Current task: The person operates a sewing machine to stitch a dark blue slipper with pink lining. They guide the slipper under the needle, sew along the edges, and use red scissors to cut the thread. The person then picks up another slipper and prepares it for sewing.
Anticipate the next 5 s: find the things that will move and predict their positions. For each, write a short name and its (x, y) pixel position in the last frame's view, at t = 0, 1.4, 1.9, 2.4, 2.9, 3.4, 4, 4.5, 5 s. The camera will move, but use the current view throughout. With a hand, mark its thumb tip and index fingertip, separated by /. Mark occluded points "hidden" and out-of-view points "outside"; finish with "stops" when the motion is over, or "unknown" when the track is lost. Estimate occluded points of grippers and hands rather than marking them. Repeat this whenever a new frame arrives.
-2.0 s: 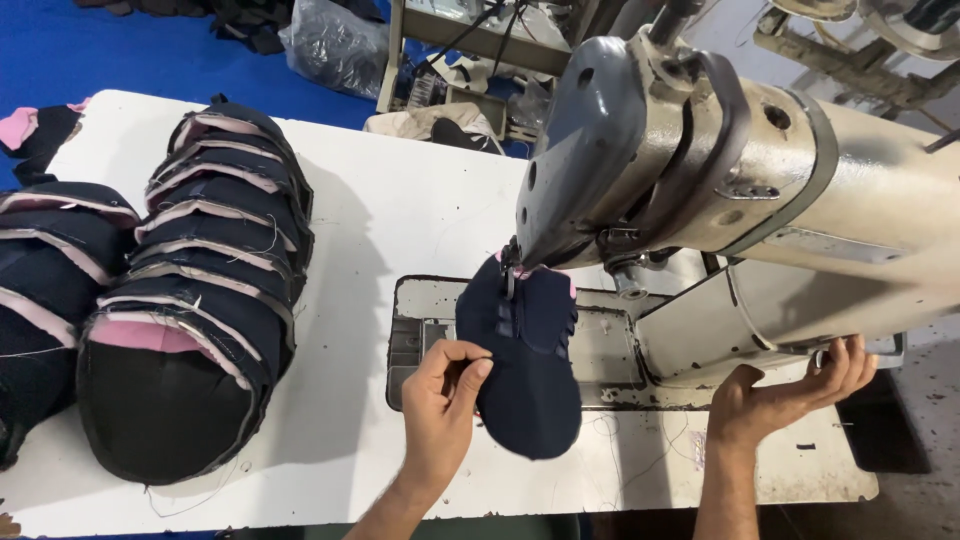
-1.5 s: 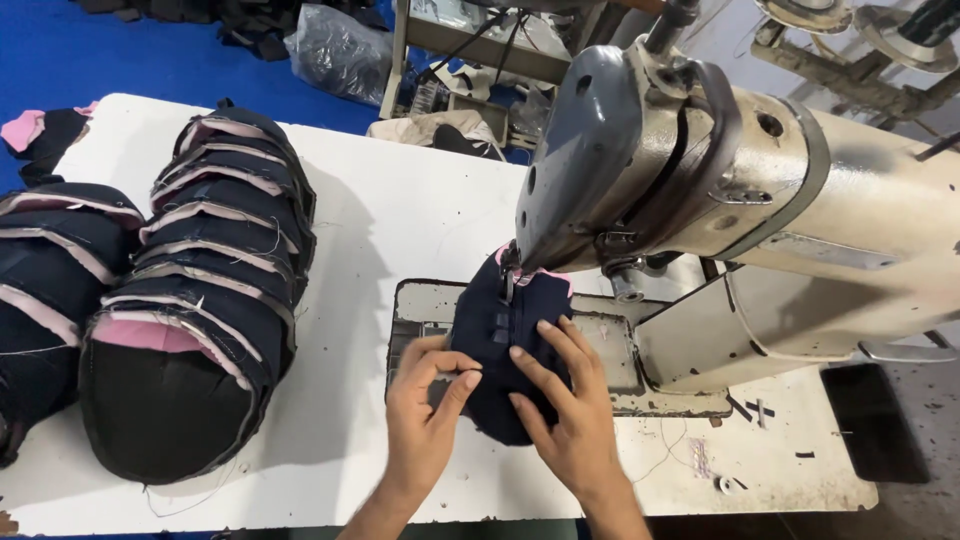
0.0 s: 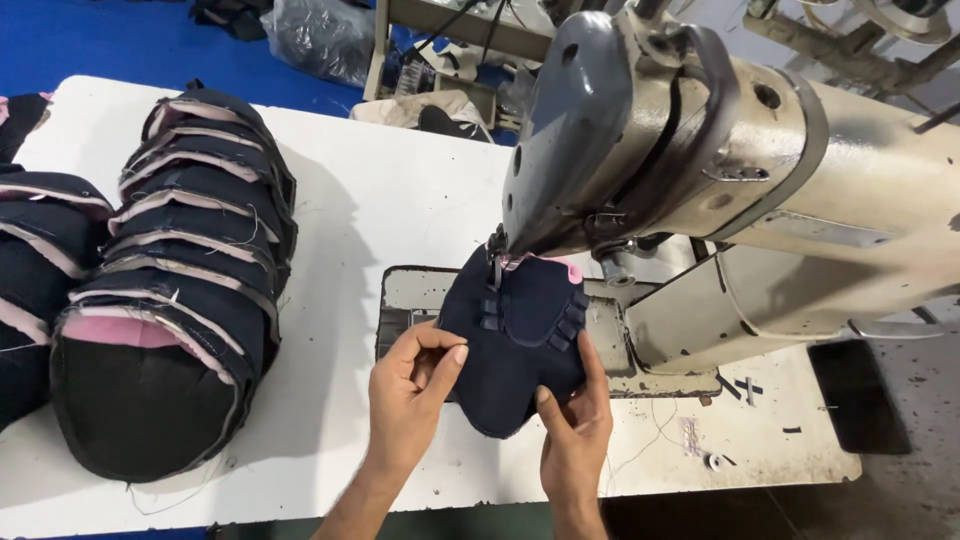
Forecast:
navy slipper upper with pink lining: (513, 339) (501, 353) (498, 352) (483, 339) (491, 328) (492, 326) (501, 323) (536, 341) (510, 341)
left hand: (460, 352)/(460, 347) (461, 353)/(458, 354) (469, 367)/(464, 368) (465, 310)/(458, 305) (480, 298)/(478, 294) (481, 299)/(478, 292) (480, 298)/(472, 296) (483, 297)/(479, 298) (465, 296)/(463, 295)
right hand: (537, 395)/(581, 345) (761, 355)/(830, 324) (765, 327)/(836, 318) (487, 367)/(488, 324) (494, 363)/(489, 330) (497, 360)/(489, 328) (501, 382)/(495, 354) (556, 357)/(578, 318) (564, 353)/(558, 325)

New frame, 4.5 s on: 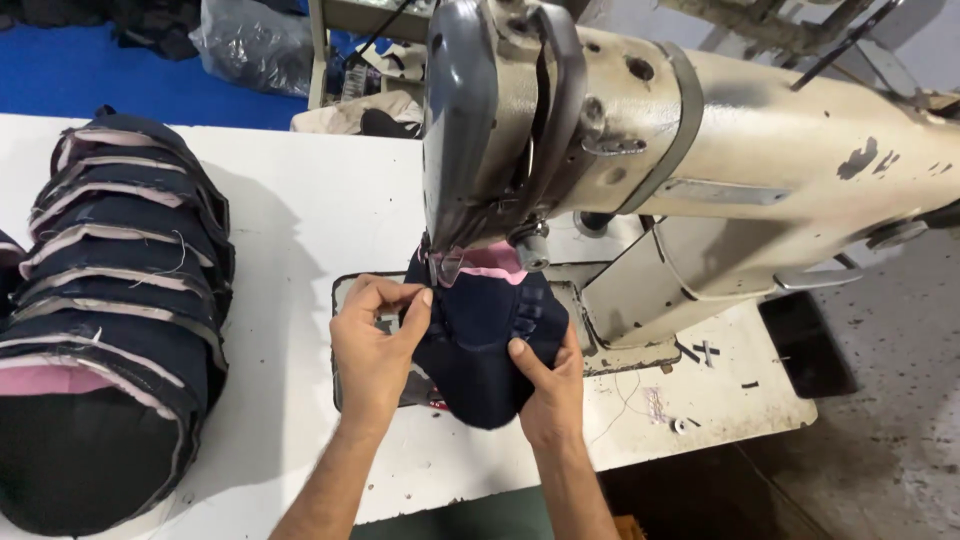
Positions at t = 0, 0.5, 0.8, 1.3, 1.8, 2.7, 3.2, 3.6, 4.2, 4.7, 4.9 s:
navy slipper upper with pink lining: (483, 330) (459, 334) (431, 342) (431, 342) (431, 342) (455, 344) (447, 348) (456, 349) (454, 348) (452, 344) (459, 339)
small dark fabric strip: hidden hidden (402, 365) (469, 436) (422, 423) (431, 347) (412, 332) (430, 336) (423, 305) (423, 316) (406, 329)
left hand: (425, 294)/(422, 295) (407, 295)/(405, 294) (388, 368)/(380, 366) (455, 444)/(447, 439) (410, 431)/(404, 425) (435, 352)/(420, 355) (416, 336)/(397, 342) (430, 339)/(419, 347) (427, 309)/(410, 315) (422, 317)/(410, 323) (399, 339)/(391, 331)
right hand: (510, 342)/(528, 300) (520, 337)/(513, 310) (527, 380)/(532, 353) (477, 439)/(480, 428) (482, 425)/(478, 419) (486, 399)/(464, 374) (481, 396)/(468, 370) (484, 398)/(471, 369) (487, 399)/(471, 378) (487, 394)/(474, 377) (505, 395)/(484, 384)

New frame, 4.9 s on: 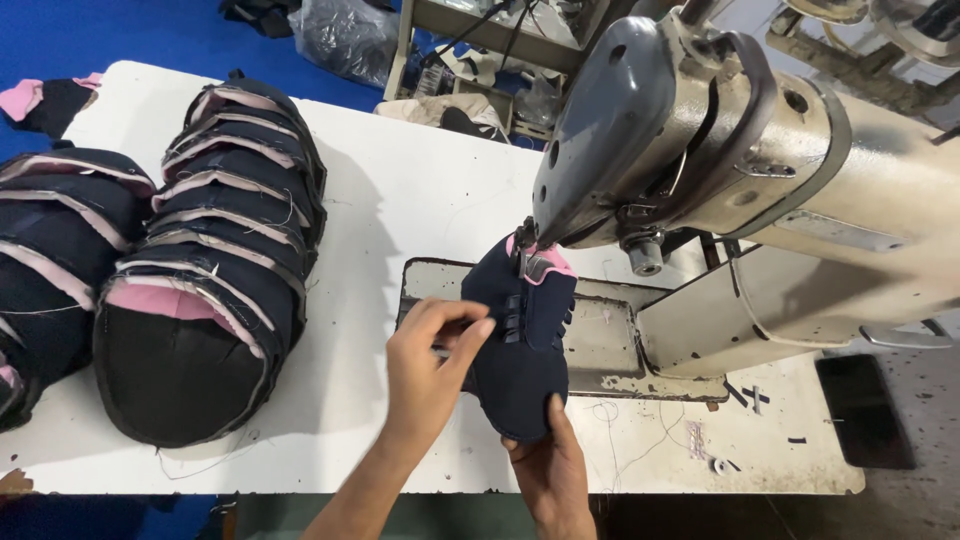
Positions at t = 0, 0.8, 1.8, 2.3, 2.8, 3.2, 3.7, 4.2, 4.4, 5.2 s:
navy slipper upper with pink lining: (522, 339) (514, 337) (514, 337) (532, 318) (537, 313) (539, 316) (537, 317) (541, 317) stops
red thread snips: hidden hidden (617, 430) (514, 379) (509, 365) (509, 364) (505, 365) (501, 363) (503, 362) (506, 370)
small dark fabric strip: (494, 315) (412, 389) (397, 382) hidden hidden hidden hidden hidden hidden hidden
left hand: (487, 323)/(479, 315) (411, 394)/(405, 384) (411, 386)/(398, 366) (490, 315)/(512, 298) (506, 295)/(503, 291) (505, 290)/(501, 291) (504, 291)/(501, 293) (503, 295)/(502, 295) (505, 293)/(504, 296) (504, 289)/(501, 286)
right hand: (554, 402)/(532, 389) (505, 416)/(517, 374) (658, 418)/(598, 402) (533, 347)/(518, 375) (521, 334)/(514, 362) (523, 334)/(519, 361) (522, 333)/(521, 360) (525, 328)/(526, 353) (525, 323)/(525, 352) (525, 330)/(517, 368)

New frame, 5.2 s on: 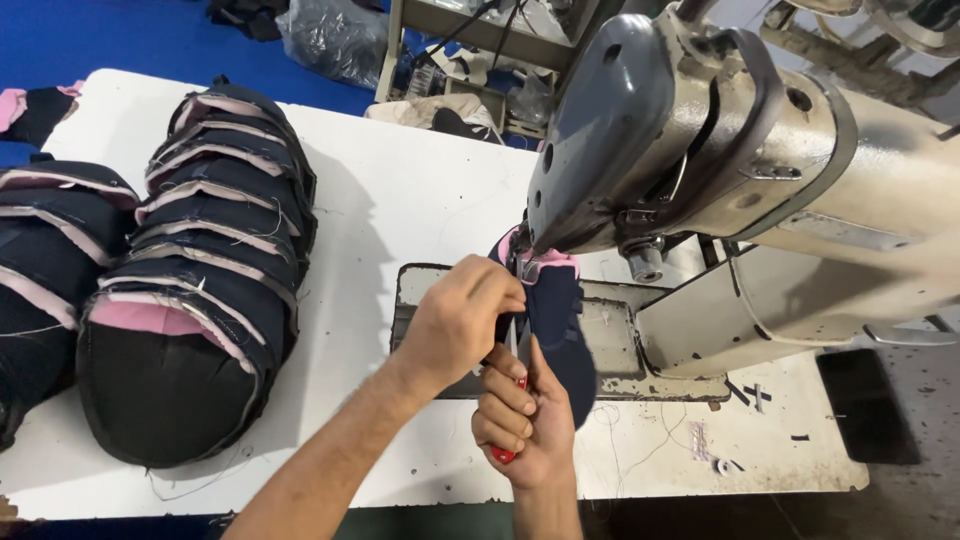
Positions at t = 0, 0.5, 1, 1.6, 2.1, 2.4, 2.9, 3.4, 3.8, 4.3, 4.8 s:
right hand: (533, 337)/(526, 376) (537, 331)/(532, 364) (534, 330)/(538, 359) (534, 326)/(533, 360) (537, 337)/(528, 371) (535, 335)/(529, 375) (534, 324)/(529, 356) (529, 326)/(528, 365) (531, 324)/(521, 360) (531, 319)/(530, 355) (532, 323)/(535, 365)

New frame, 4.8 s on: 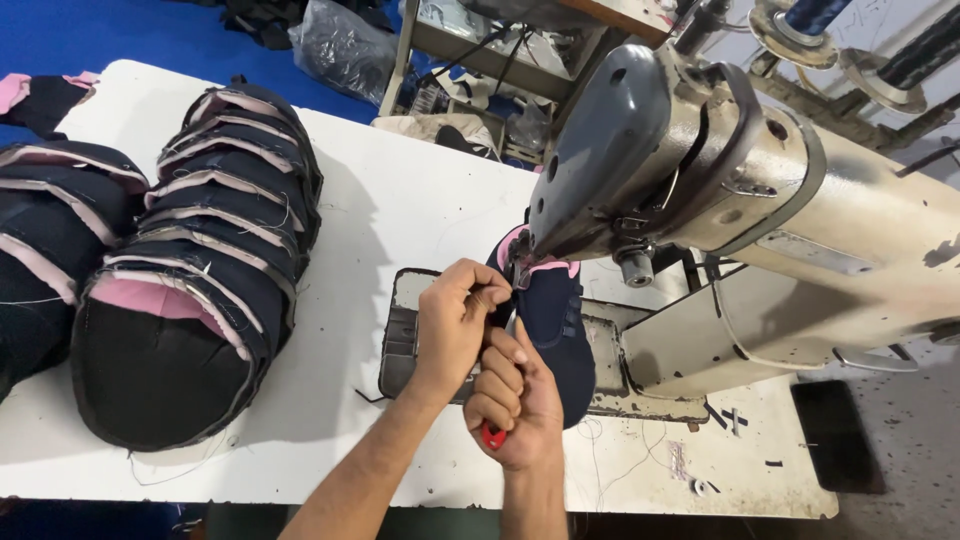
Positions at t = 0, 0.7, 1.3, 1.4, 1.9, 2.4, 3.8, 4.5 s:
navy slipper upper with pink lining: (550, 327) (550, 325) (548, 329) (549, 328) (553, 328) (555, 328) (516, 327) (517, 336)
left hand: (498, 288)/(497, 288) (501, 290)/(498, 288) (495, 293)/(497, 293) (497, 295)/(498, 295) (486, 293)/(494, 292) (494, 290)/(496, 291) (509, 396)/(505, 380) (493, 319)/(491, 314)
right hand: (524, 321)/(525, 361) (527, 323)/(517, 360) (524, 323)/(515, 349) (524, 322)/(519, 347) (519, 315)/(519, 352) (522, 317)/(516, 352) (538, 415)/(542, 389) (544, 332)/(548, 306)

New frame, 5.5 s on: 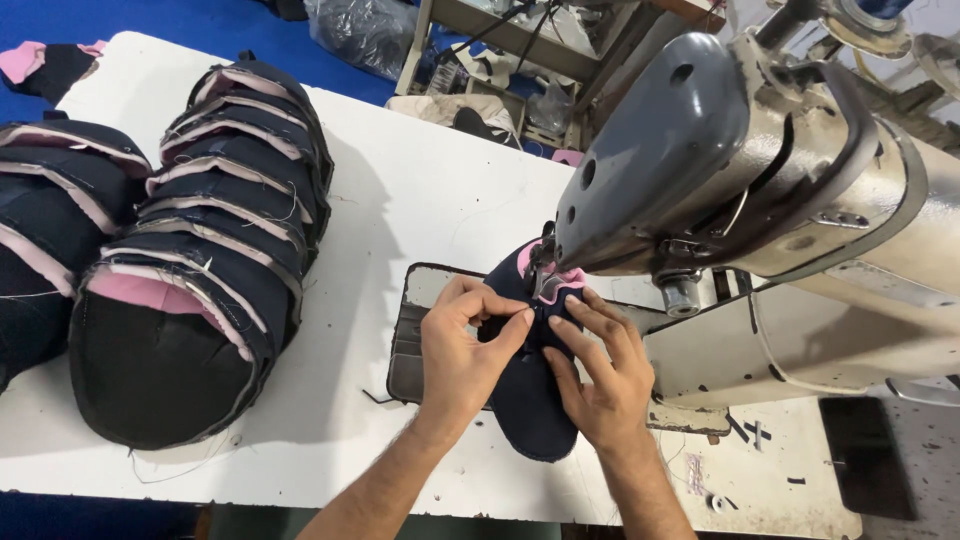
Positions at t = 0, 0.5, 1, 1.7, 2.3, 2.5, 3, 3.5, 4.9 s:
small dark fabric strip: (375, 397) (375, 397) (375, 397) (375, 397) (375, 397) (395, 407) (447, 429) (474, 449) (527, 309)
left hand: (526, 312)/(520, 309) (523, 310)/(495, 279) (521, 292)/(495, 264) (520, 281)/(492, 256) (511, 304)/(486, 276) (404, 318)/(411, 310) (432, 436)/(430, 426) (464, 453)/(465, 443) (521, 317)/(516, 312)
right hand: (549, 345)/(553, 320) (561, 342)/(546, 308) (567, 337)/(552, 295) (796, 369)/(847, 316) (804, 395)/(884, 386) (817, 432)/(830, 429) (454, 449)/(456, 426) (482, 449)/(483, 451) (538, 380)/(542, 344)

